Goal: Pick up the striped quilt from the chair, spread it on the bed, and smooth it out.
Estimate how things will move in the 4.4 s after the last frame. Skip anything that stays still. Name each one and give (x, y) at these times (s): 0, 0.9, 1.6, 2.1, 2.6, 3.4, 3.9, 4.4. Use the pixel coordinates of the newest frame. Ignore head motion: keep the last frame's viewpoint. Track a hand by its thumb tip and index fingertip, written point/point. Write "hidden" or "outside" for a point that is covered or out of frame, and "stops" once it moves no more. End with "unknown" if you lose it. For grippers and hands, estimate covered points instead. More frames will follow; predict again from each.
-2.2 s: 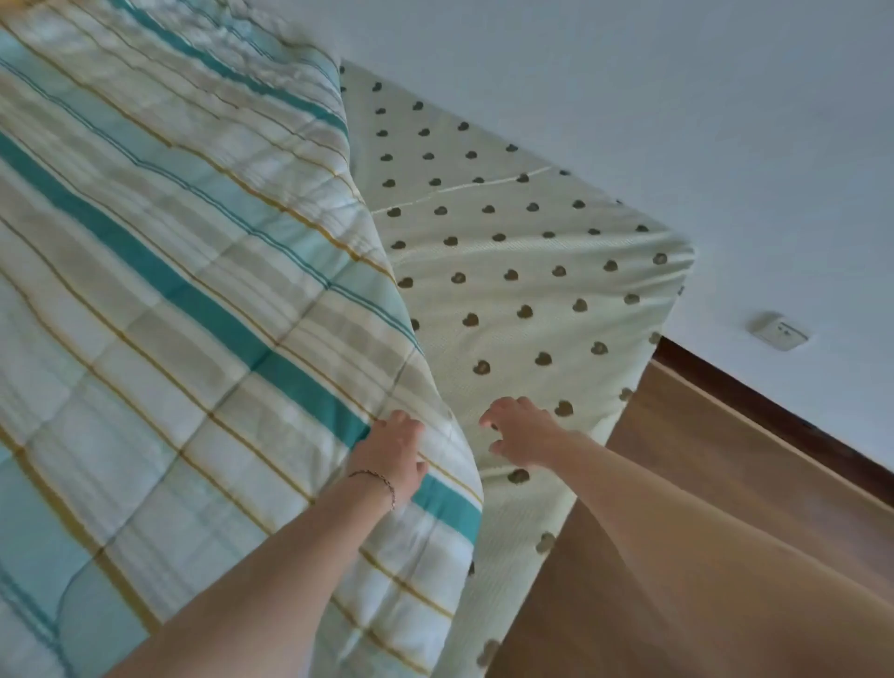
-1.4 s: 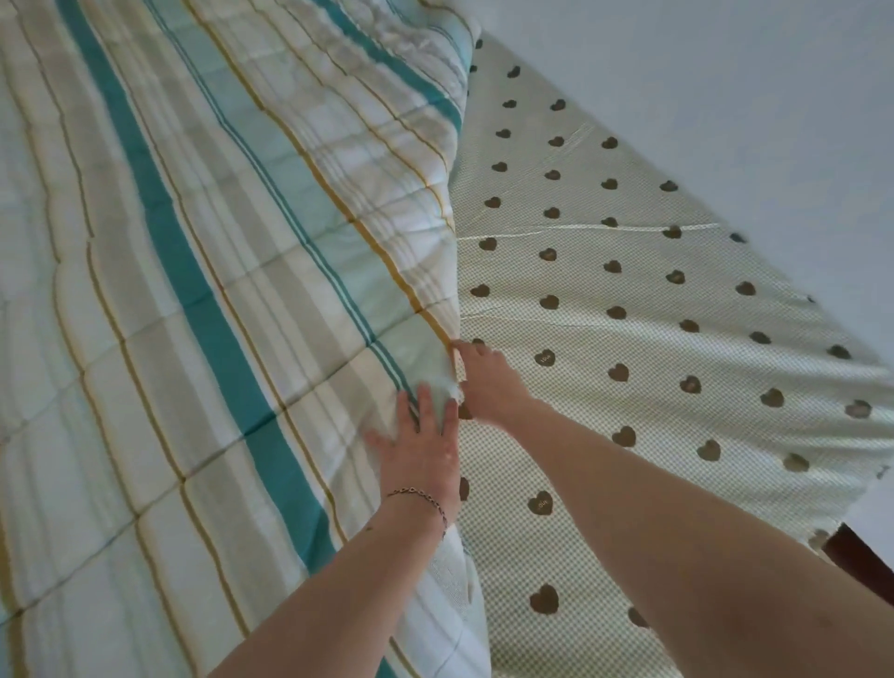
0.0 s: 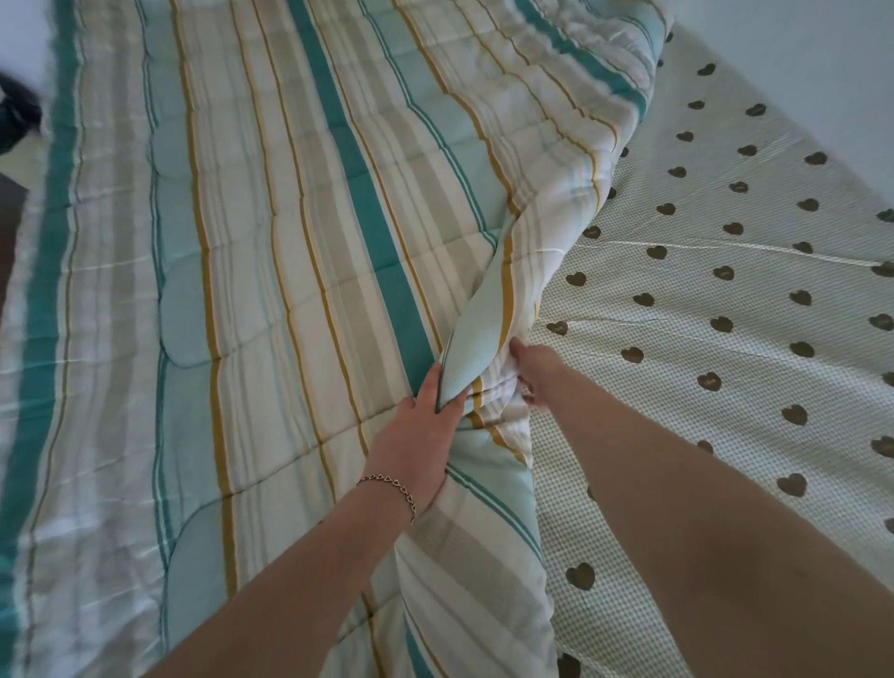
striped quilt: (300, 301) (317, 279) (468, 233) (418, 254) (422, 260) (552, 194) (605, 336) (736, 316)
left hand: (427, 432)/(466, 373) (415, 432)/(449, 381) (590, 470)/(604, 435) (600, 440)/(551, 378) (567, 455)/(548, 391) (737, 447)/(692, 457) (794, 579)/(753, 497) outside/(869, 552)
right hand: (510, 337)/(505, 364) (550, 414)/(537, 445) outside (545, 563)/(510, 560) (644, 527)/(652, 467) outside outside/(888, 555) outside

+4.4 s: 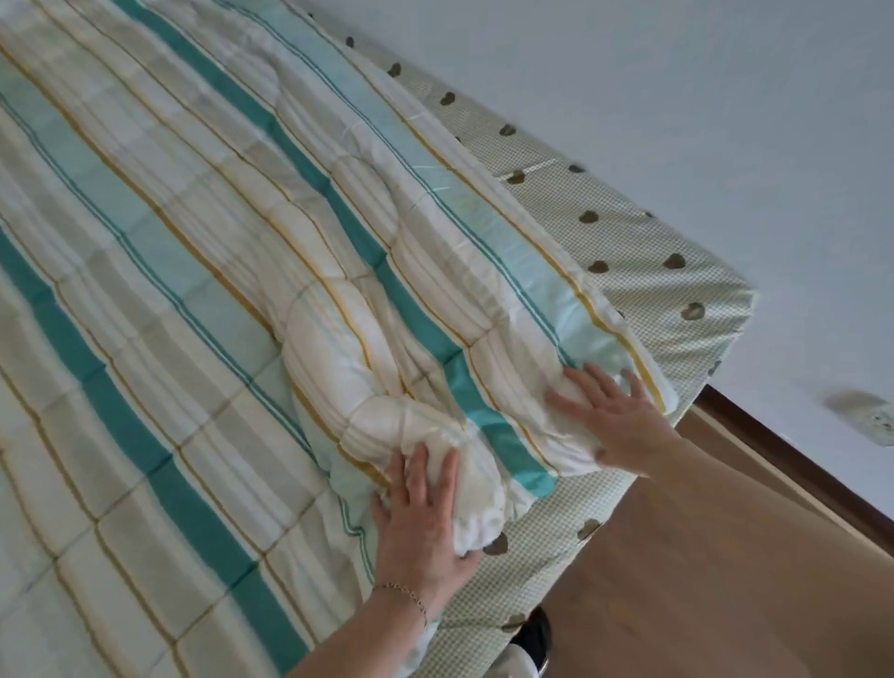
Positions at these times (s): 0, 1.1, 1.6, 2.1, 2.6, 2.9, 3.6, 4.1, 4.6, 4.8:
striped quilt: (223, 322) (260, 346) (233, 445) (226, 471) (269, 399) (350, 348) (367, 224) (346, 163) (364, 118) (377, 107)
left hand: (488, 541)/(445, 443) (491, 592)/(442, 544) (426, 647)/(433, 651) outside (477, 636)/(428, 638) (609, 521)/(548, 472) (566, 299)/(567, 311) (534, 170)/(517, 160) (522, 112)/(501, 109) (552, 121)/(534, 119)
right hand: (596, 455)/(551, 394) (524, 551)/(483, 515) (516, 533)/(493, 536) (478, 559)/(464, 552) (577, 542)/(520, 492) (636, 424)/(593, 386) (660, 295)/(636, 300) (582, 213)/(576, 183) (599, 216)/(581, 161) (618, 223)/(605, 171)

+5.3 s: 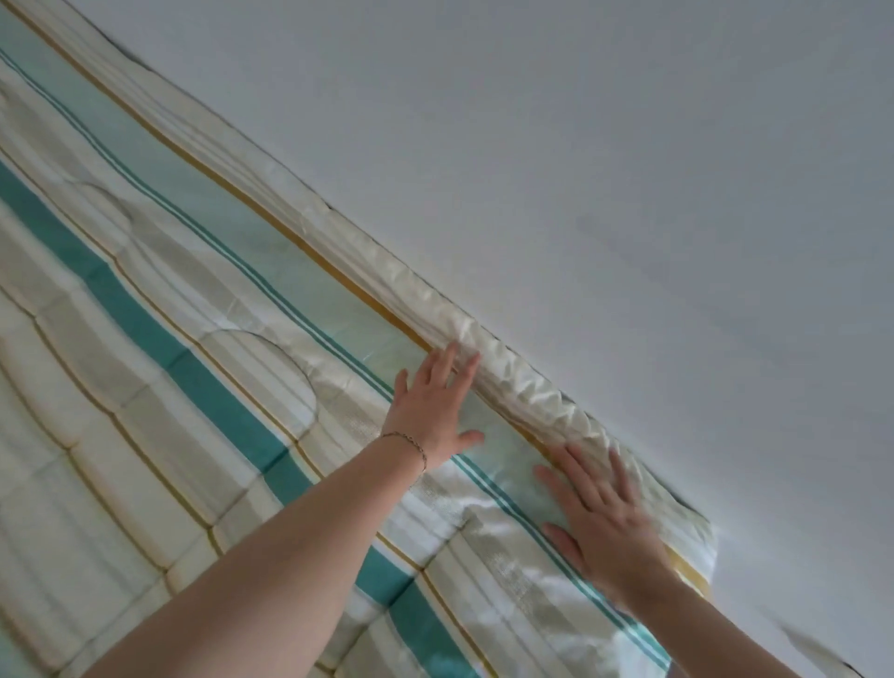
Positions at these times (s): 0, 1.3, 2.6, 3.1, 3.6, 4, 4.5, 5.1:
striped quilt: (182, 391) (143, 367) outside outside outside outside outside outside
left hand: (485, 431)/(476, 347) (384, 347)/(365, 287) (260, 181)/(241, 154) (298, 381)/(270, 346) (362, 608)/(346, 535) outside outside outside
right hand: (545, 517)/(546, 467) (393, 347)/(374, 296) (289, 257)/(290, 220) (280, 263)/(290, 232) (364, 494)/(370, 438) outside/(488, 617) outside outside

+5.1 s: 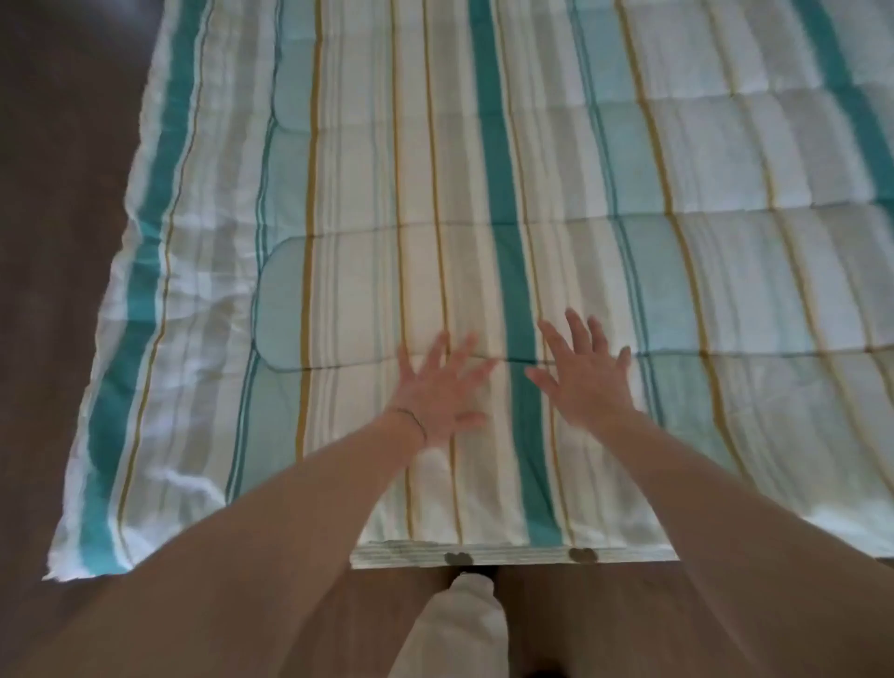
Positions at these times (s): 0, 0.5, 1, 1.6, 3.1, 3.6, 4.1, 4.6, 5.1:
striped quilt: (517, 224) (465, 252) (391, 273) (355, 267) (299, 132) (302, 14) outside outside outside
left hand: (487, 413)/(494, 350) (331, 559)/(361, 489) (227, 519)/(279, 487) (141, 432)/(170, 382) (120, 193)/(171, 175) (129, 146)/(162, 166) (178, 50)/(216, 60) outside outside
right hand: (528, 359)/(545, 310) (424, 549)/(436, 469) (325, 518)/(331, 504) (177, 455)/(232, 411) (104, 261)/(143, 265) (141, 197)/(159, 197) (181, 71)/(201, 83) outside outside

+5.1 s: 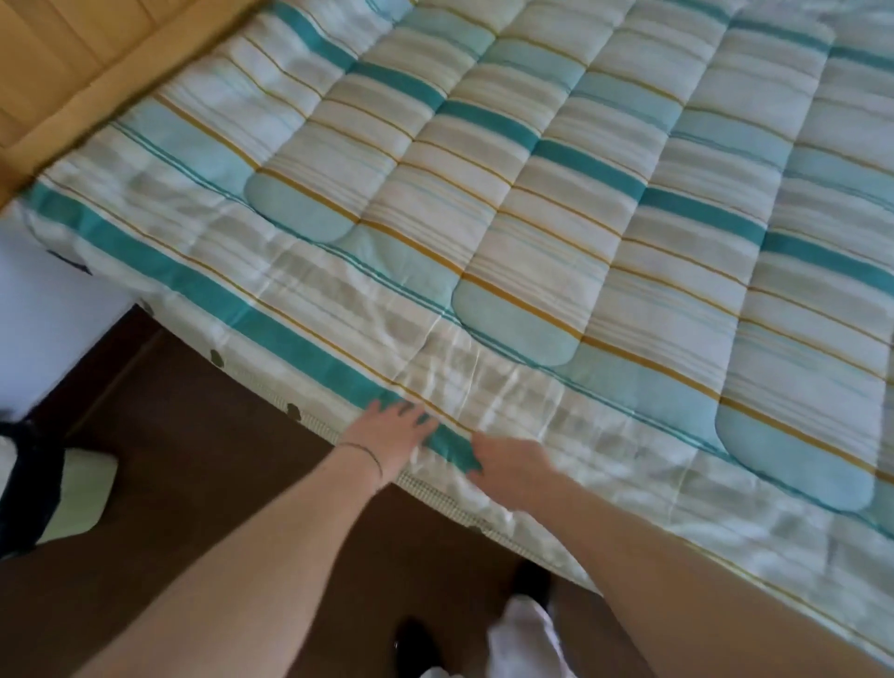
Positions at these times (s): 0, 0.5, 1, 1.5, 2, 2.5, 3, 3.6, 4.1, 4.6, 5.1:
striped quilt: (559, 210) (476, 196) (430, 205) (344, 141) (341, 91) (318, 86) (318, 98) (375, 114) (414, 151) (534, 199) (746, 275)
left hand: (385, 453)/(438, 406) (308, 420)/(365, 381) (217, 332)/(283, 302) (103, 264)/(157, 209) (157, 179)/(180, 155) (188, 166)/(182, 133) (224, 155)/(225, 122) (213, 202)/(224, 170) (288, 267)/(314, 232) (360, 311)/(389, 290) (449, 408)/(448, 383)
right hand: (466, 464)/(474, 446) (388, 434)/(392, 423) (293, 361)/(301, 342) (181, 323)/(209, 282) (233, 232)/(245, 223) (209, 124)/(230, 109) (236, 81)/(250, 67) (234, 222)/(250, 215) (281, 316)/(301, 298) (389, 371)/(408, 352) (611, 577)/(650, 541)

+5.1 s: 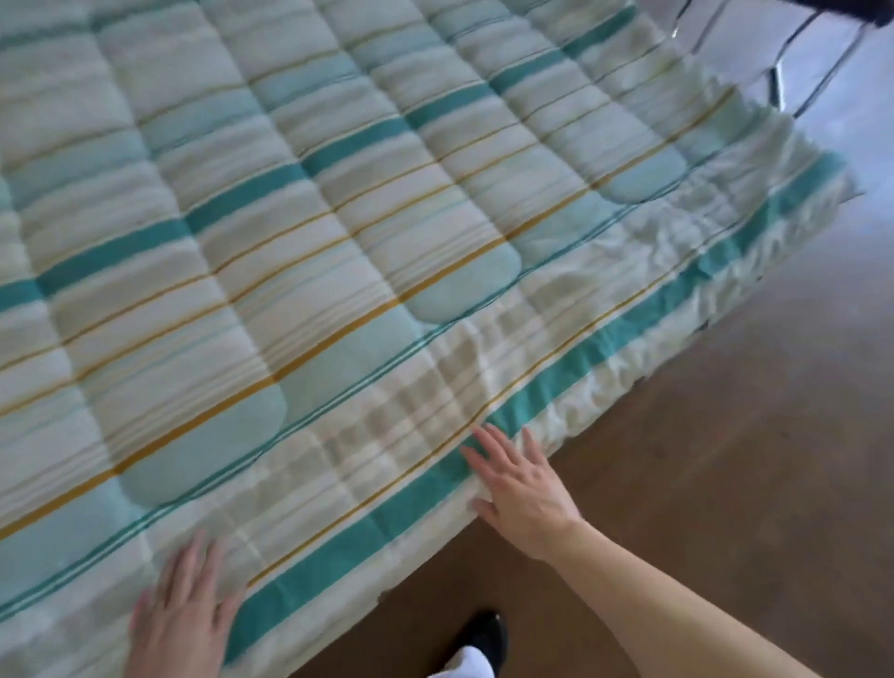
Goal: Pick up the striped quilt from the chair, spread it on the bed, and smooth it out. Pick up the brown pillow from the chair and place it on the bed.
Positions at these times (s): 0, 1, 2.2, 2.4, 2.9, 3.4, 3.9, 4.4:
striped quilt: (293, 224) (452, 144) (668, 84) (668, 58) outside stops
left hand: (245, 568)/(229, 543) (598, 416)/(597, 393) (761, 208)/(736, 196) (809, 218)/(778, 209) (887, 9)/(845, 17) outside outside outside
right hand: (469, 496)/(464, 439) (672, 298)/(698, 275) (788, 197)/(776, 173) (834, 214)/(813, 191) outside outside outside outside

